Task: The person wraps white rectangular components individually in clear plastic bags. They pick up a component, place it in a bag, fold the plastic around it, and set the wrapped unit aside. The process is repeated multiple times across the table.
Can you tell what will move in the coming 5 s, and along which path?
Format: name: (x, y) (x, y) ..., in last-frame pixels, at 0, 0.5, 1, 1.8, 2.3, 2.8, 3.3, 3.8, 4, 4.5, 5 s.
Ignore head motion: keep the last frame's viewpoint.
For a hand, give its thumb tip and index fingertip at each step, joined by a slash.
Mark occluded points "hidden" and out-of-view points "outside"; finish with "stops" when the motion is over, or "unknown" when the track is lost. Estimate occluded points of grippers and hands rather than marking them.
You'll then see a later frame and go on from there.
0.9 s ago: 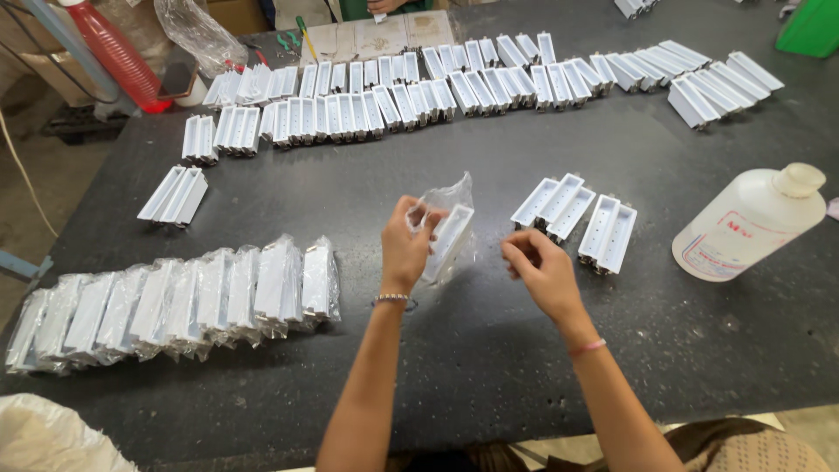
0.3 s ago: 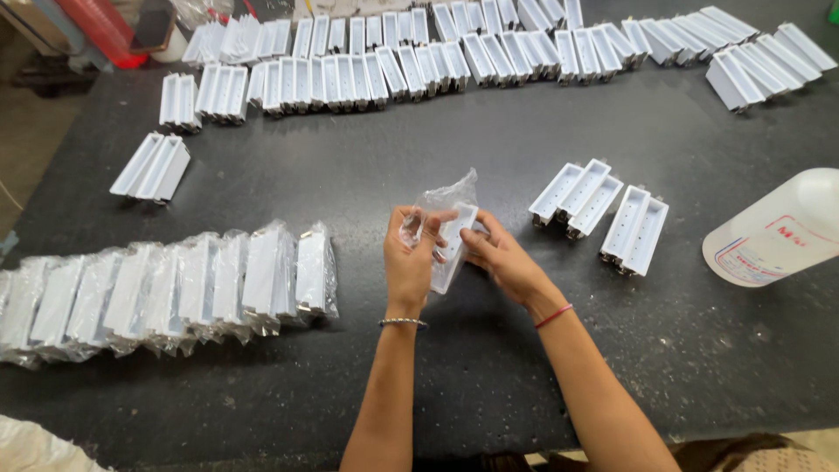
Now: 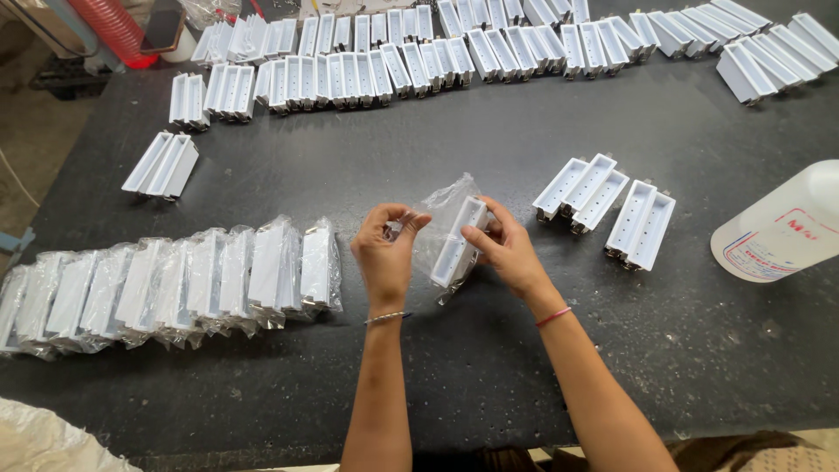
white rectangular component: (460, 243) (470, 240) (454, 253) (448, 257) (447, 258) (459, 237) (455, 233) (456, 241) (460, 240) (479, 242) (481, 245)
clear plastic bag: (446, 228) (459, 222) (449, 239) (449, 242) (447, 243) (467, 231) (464, 228) (465, 238) (469, 236) (485, 237) (485, 239)
left hand: (424, 213)/(412, 214) (464, 240)/(446, 214) (450, 225)/(439, 218) (454, 226)/(435, 209) (456, 227)/(459, 214) (473, 232)/(466, 211) (463, 232)/(459, 210) (472, 244)/(454, 225) (475, 245)/(461, 209) (482, 245)/(495, 210) (482, 248)/(502, 214)
right hand: (467, 230)/(473, 199) (477, 223)/(484, 197) (457, 245)/(464, 203) (456, 251)/(458, 203) (453, 257)/(456, 209) (491, 218)/(490, 209) (496, 215)/(485, 208) (485, 239)/(473, 220) (491, 233)/(476, 219) (497, 225)/(489, 215) (497, 224)/(490, 219)

